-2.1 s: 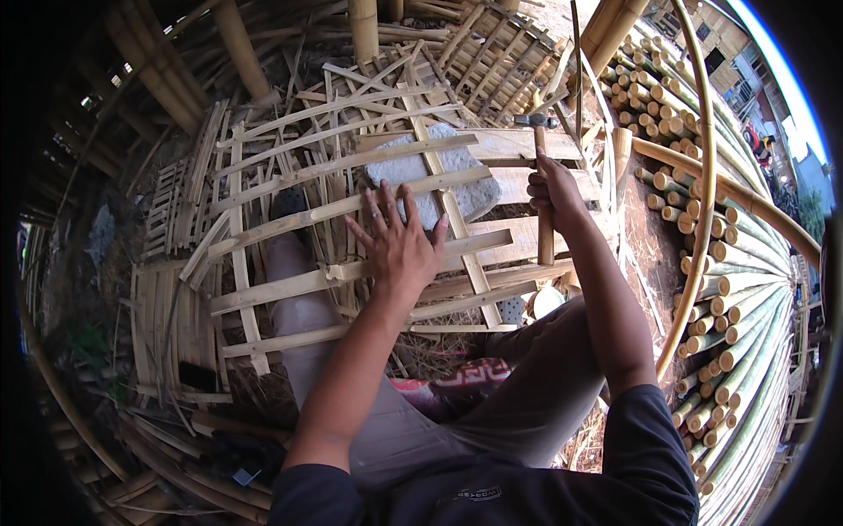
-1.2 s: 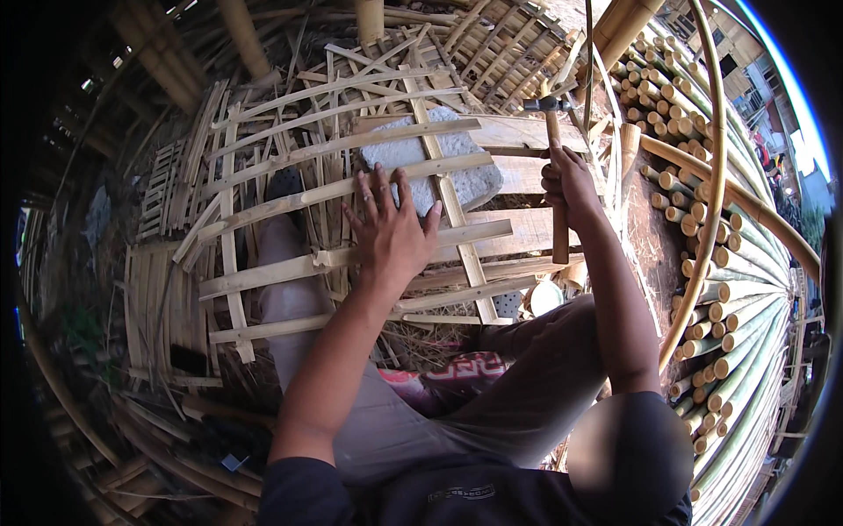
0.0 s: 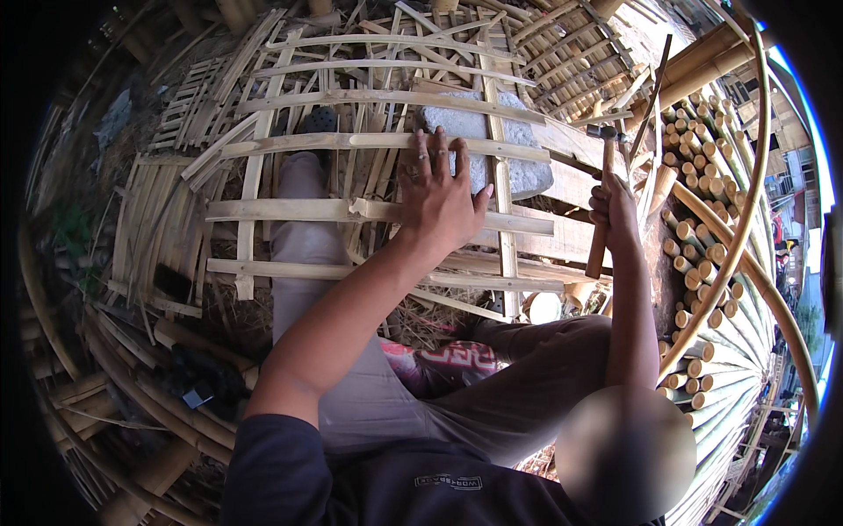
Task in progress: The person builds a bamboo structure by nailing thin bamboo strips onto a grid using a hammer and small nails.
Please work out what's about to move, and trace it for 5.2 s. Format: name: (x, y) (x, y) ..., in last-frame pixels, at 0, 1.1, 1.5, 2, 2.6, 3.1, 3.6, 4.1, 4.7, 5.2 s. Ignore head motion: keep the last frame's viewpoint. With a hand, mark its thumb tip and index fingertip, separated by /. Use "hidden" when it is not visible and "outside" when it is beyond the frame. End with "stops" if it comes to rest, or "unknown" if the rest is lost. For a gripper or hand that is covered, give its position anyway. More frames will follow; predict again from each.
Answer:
hammer with wooden handle: (606, 181) (606, 218) (600, 216) (594, 219) (556, 237) (548, 243) (552, 241) (548, 240) (549, 240) (541, 241)
left hand: (485, 185)/(457, 138) (483, 186)/(443, 202) (487, 183)/(461, 189) (489, 200)/(450, 212) (492, 202)/(454, 218) (487, 202)/(455, 216) (490, 201)/(459, 215) (554, 272)/(535, 116) (334, 467)/(223, 296) (273, 409)/(194, 211)
right hand: (609, 167)/(599, 179) (597, 224)/(603, 232) (592, 228)/(603, 237) (592, 232)/(596, 234) (553, 242)/(554, 238) (548, 244)/(552, 249) (542, 238)/(546, 242) (550, 246)/(552, 246) (550, 246)/(551, 243) (546, 252)/(546, 248)

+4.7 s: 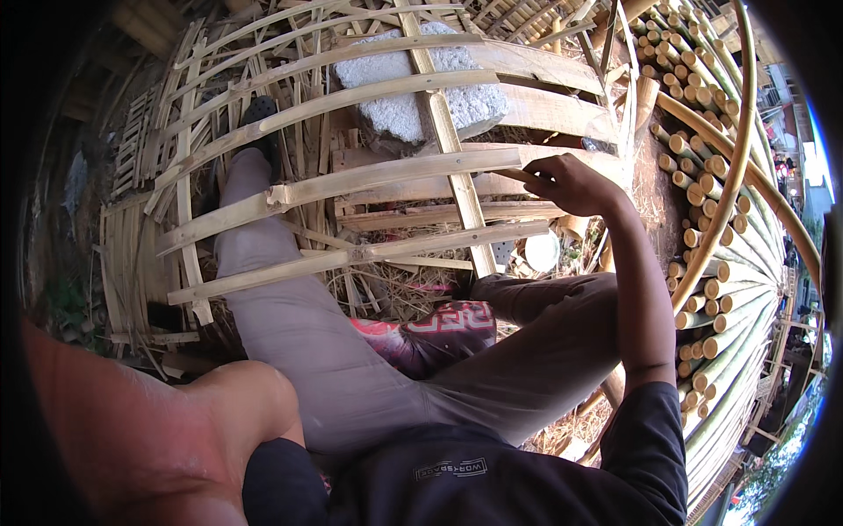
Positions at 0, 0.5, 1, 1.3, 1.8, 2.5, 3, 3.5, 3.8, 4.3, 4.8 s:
hammer with wooden handle: (524, 176) (515, 178) (514, 179) (519, 180) (518, 175) (528, 180) (533, 179) (529, 171) (535, 179) stops
right hand: (527, 183)/(529, 179) (523, 190)/(524, 186) (520, 191)/(519, 185) (524, 190)/(525, 184) (522, 187)/(523, 179) (531, 187)/(531, 173) (533, 194)/(535, 178) (531, 180)/(530, 174) (541, 188)/(541, 179) (545, 184)/(544, 171) (538, 184)/(537, 173)

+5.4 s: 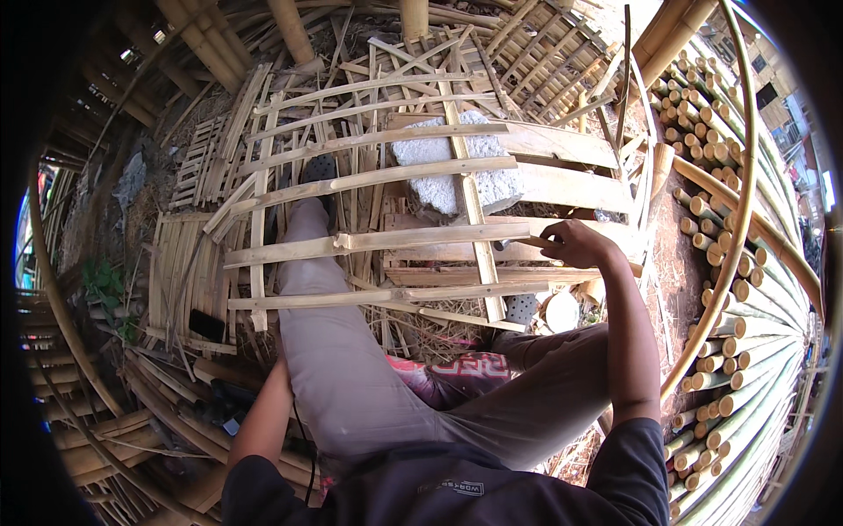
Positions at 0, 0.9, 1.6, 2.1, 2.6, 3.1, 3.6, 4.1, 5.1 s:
hammer with wooden handle: (544, 243) (545, 240) (553, 238) (550, 238) (551, 238) (546, 245) (549, 228) (553, 239) (541, 224)
bamboo strip grid: (366, 184) (369, 181) (374, 183) (374, 182) (374, 182) (371, 181) (383, 170) (372, 194) (350, 201)
left hand: (283, 322)/(291, 318) (374, 151)/(364, 158) (376, 153)/(368, 177) (378, 159)/(371, 178) (376, 160)/(370, 179) (376, 159)/(370, 176) (373, 147)/(366, 168) (386, 171)/(364, 187) (365, 199)/(347, 213)

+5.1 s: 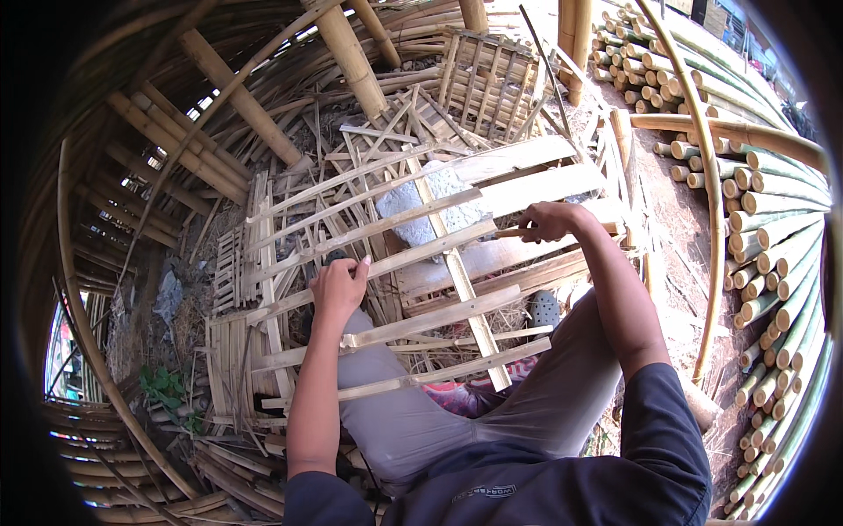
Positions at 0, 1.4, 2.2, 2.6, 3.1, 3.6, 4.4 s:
hammer with wooden handle: (519, 231) (521, 172) (486, 195) (486, 186) (480, 177) (494, 184) (478, 195)
bamboo strip grid: (362, 267) (372, 279) (374, 280) (372, 281) (368, 276) (380, 280) (380, 285)
left hand: (367, 259)/(358, 274) (384, 261)/(375, 272) (386, 266)/(377, 273) (390, 265)/(381, 275) (386, 258)/(372, 266) (389, 264)/(378, 272) (391, 268)/(381, 277)
right hand: (525, 239)/(527, 236) (521, 181)/(526, 175) (490, 202)/(488, 191) (491, 194)/(491, 185) (484, 186)/(485, 177) (497, 193)/(500, 187) (488, 204)/(487, 195)

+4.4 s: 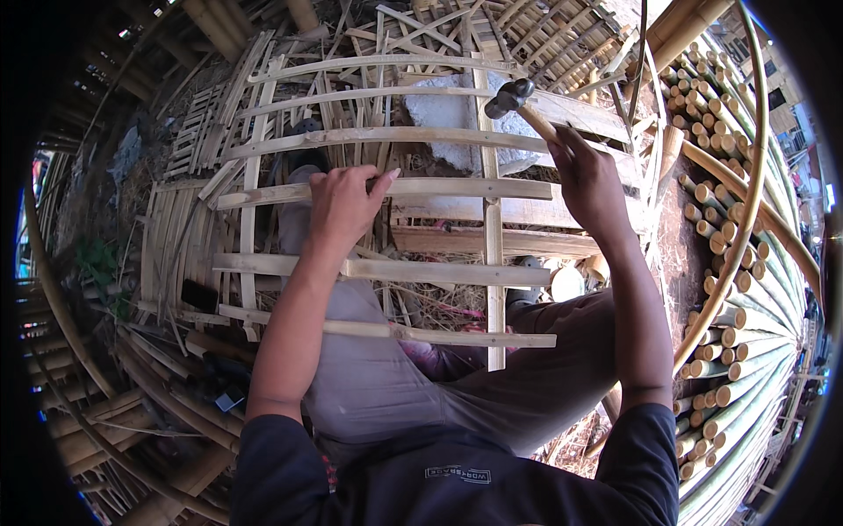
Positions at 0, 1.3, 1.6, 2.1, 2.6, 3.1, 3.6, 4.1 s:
hammer with wooden handle: (545, 131) (523, 153) (518, 153) (516, 157) (516, 161) (600, 149) (560, 187) (558, 203)
left hand: (395, 173)/(375, 180) (399, 181)/(380, 186) (394, 166)/(377, 162) (462, 86)/(437, 67) (461, 95)/(441, 77) (461, 91)/(437, 77) unknown
right hand: (554, 148)/(555, 137) (533, 171)/(535, 157) (528, 171)/(531, 160) (527, 176)/(530, 166) (521, 178)/(527, 174) (598, 153)/(601, 164) (551, 177)/(561, 181) (600, 143)/(612, 140)

